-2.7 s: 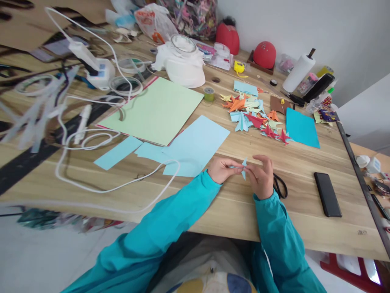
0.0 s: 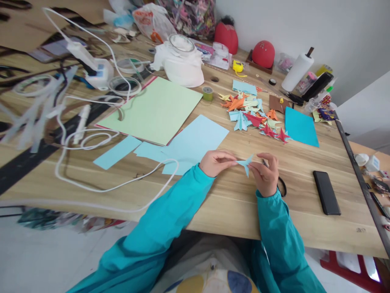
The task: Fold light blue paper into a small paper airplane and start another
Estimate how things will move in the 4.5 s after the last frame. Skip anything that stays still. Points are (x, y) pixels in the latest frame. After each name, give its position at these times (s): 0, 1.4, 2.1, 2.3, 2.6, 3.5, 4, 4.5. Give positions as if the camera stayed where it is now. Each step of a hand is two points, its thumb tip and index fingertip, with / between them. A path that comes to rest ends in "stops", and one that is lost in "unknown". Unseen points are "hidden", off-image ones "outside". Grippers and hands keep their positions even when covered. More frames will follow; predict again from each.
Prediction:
small light blue paper airplane: (246, 164) (242, 163) (242, 168) (243, 169) (259, 167) (273, 154) (293, 152) (285, 138)
left hand: (239, 165)/(238, 160) (240, 166)/(239, 162) (244, 172)/(241, 169) (242, 170)/(242, 166) (235, 156)/(236, 155) (244, 162)/(242, 162) stops
right hand: (251, 165)/(250, 165) (252, 167)/(252, 164) (241, 172)/(243, 170) (245, 171)/(248, 171) (264, 171)/(264, 169) (276, 157)/(275, 158) (295, 151)/(294, 153) (284, 137)/(283, 139)

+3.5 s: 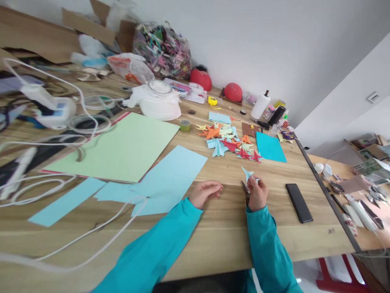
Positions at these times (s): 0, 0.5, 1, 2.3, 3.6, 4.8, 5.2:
small light blue paper airplane: (249, 175) (266, 170) (259, 158) (253, 157) stops
light blue paper sheet: (171, 179) (171, 179) (171, 179) (175, 170) (237, 192) (218, 185) (218, 187)
left hand: (223, 187)/(221, 187) (223, 187)/(222, 188) (222, 185)/(221, 187) (196, 181)/(191, 176) (204, 196)/(210, 191) (194, 181)/(199, 169) (205, 191)/(213, 189)
right hand: (251, 177)/(252, 178) (268, 168)/(268, 170) (258, 158)/(257, 159) (229, 183)/(227, 184) (246, 190)/(245, 187) (226, 198)/(226, 198) (230, 194)/(228, 194)

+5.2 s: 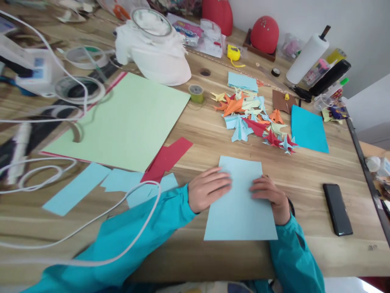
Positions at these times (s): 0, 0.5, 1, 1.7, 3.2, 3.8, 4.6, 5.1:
light blue paper sheet: (241, 198) (238, 178) (234, 182) (233, 184) (235, 186) (236, 186) (233, 186) (232, 186)
left hand: (223, 191)/(233, 189) (221, 190)/(221, 193) (216, 179)/(213, 187) (225, 200)/(230, 191) (229, 204)/(233, 187) (231, 207)/(234, 186) (230, 203)/(232, 186) (229, 203)/(232, 187)
right hand: (255, 203)/(252, 199) (251, 190)/(253, 185) (255, 185)/(260, 176) (252, 189)/(250, 184) (251, 189)/(250, 181) stops

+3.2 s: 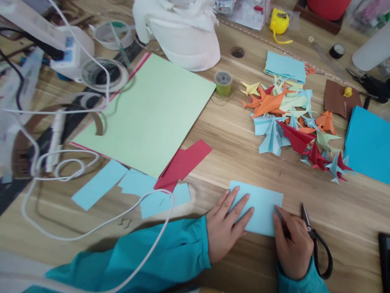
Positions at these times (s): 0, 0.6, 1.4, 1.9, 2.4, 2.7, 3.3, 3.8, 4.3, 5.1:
left hand: (246, 229)/(253, 211) (248, 234)/(255, 210) (247, 229)/(253, 210) (246, 228)/(253, 210) (246, 227)/(253, 210) (246, 228)/(252, 210) (247, 228)/(252, 210) (245, 228)/(253, 210) (248, 231)/(252, 210) (253, 235)/(254, 209)

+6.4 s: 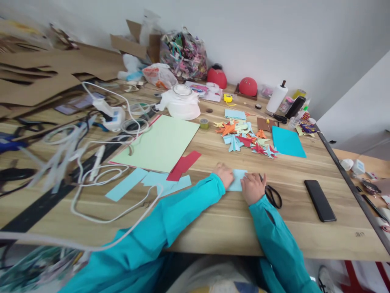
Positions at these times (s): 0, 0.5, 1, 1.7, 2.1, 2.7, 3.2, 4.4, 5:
light blue paper sheet: (236, 180) (235, 178) (233, 178) (233, 177) (233, 178) (233, 178) (233, 179) (236, 172) (234, 171)
left hand: (233, 177)/(230, 178) (238, 181)/(232, 180) (236, 181)/(233, 180) (235, 188)/(233, 174) (236, 191)/(233, 173) (235, 191)/(233, 174) (236, 191)/(233, 174) (233, 182)/(235, 167) (233, 197)/(232, 181)
right hand: (242, 179)/(242, 180) (241, 178)/(242, 180) (238, 179)/(236, 178) (236, 184)/(237, 177) (236, 183)/(237, 177) (229, 192)/(235, 175) (228, 205)/(235, 183) (227, 203)/(234, 179) (228, 203)/(232, 180)

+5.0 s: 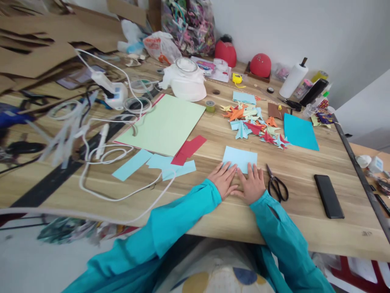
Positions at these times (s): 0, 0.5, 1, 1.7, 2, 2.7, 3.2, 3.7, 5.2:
light blue paper sheet: (240, 160) (240, 160) (240, 160) (240, 160) (240, 161) (239, 157) (240, 154) (246, 154) (234, 154)
left hand: (237, 186)/(238, 170) (239, 187)/(238, 170) (230, 184)/(224, 168) (235, 185)/(236, 172) (234, 184)/(236, 172) (233, 167)/(232, 168) (236, 163)/(232, 165) unknown
right hand: (233, 191)/(238, 169) (232, 191)/(238, 169) (233, 187)/(239, 169) (236, 184)/(244, 173) (249, 184)/(254, 177) (241, 168)/(238, 166) (244, 165)/(239, 165) (253, 163)/(247, 162) (242, 166)/(238, 166)

